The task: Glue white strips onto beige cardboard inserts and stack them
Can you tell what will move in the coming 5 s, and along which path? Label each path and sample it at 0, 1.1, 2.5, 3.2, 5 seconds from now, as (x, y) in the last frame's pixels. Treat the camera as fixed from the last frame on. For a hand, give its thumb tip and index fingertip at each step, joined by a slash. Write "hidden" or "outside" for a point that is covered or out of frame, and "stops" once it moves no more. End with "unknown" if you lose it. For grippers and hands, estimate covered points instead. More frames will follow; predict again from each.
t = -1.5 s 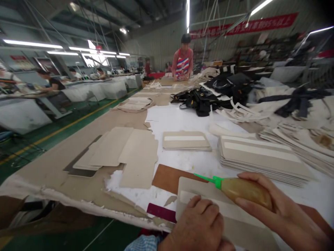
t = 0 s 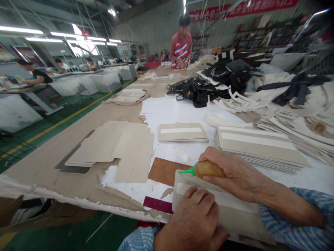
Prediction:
amber glue bottle with green nozzle: (207, 170) (223, 170) (228, 167) (225, 167) (294, 183)
beige cardboard insert: (219, 203) (218, 202) (217, 201) (217, 202) (215, 198)
left hand: (230, 235)/(217, 215) (230, 234)/(219, 211) (229, 232)/(220, 209) (228, 232)/(220, 210) (223, 226)/(221, 208)
right hand: (203, 173)/(203, 169) (220, 175)/(219, 169) (226, 174)/(224, 166) (225, 173)/(219, 164) (283, 185)/(284, 181)

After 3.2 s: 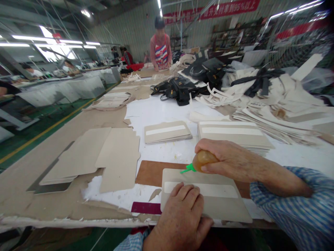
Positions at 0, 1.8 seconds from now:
amber glue bottle with green nozzle: (205, 160) (260, 166)
right hand: (205, 167)/(199, 158) (251, 169)/(253, 165)

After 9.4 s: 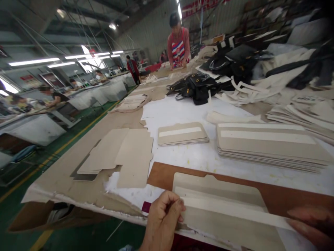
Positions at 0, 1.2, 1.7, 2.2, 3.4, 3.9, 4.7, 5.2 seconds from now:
beige cardboard insert: (222, 212) (217, 206) (218, 206) (216, 207) (213, 203) (215, 202) stops
white strip: (232, 210) (215, 186) (215, 186) (213, 185) (209, 181) (212, 181) stops
left hand: (181, 198)/(179, 212) (176, 178)/(176, 186) (177, 179)/(176, 185) (176, 178)/(176, 185) (175, 177)/(176, 179) (179, 181)/(178, 179) (185, 186)/(184, 178) (185, 185)/(184, 179)

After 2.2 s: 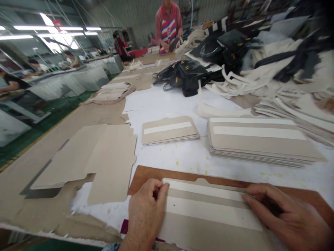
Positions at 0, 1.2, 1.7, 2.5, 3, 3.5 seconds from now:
left hand: (164, 184)/(164, 192) (162, 184)/(164, 185) (166, 190)/(166, 186) (174, 195)/(172, 184) stops
right hand: (244, 197)/(247, 198) (244, 191)/(245, 200) (288, 198)/(271, 195) (257, 207)/(246, 196) (254, 206)/(244, 195) (253, 206)/(244, 195)

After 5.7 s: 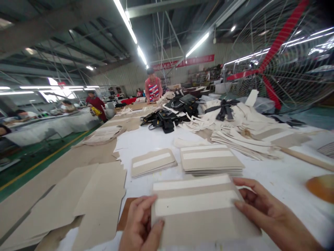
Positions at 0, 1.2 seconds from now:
beige cardboard insert: (201, 208) (210, 158)
white strip: (193, 183) (205, 150)
left hand: (160, 207)/(159, 190) (156, 168)/(153, 165)
right hand: (232, 199)/(229, 182) (206, 189)/(200, 188)

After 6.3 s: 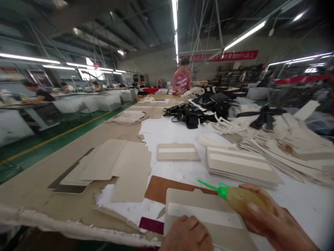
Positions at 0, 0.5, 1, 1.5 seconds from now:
amber glue bottle with green nozzle: hidden (235, 198) (204, 189) (197, 186)
left hand: (207, 242)/(201, 239) (213, 248)/(206, 249) outside outside

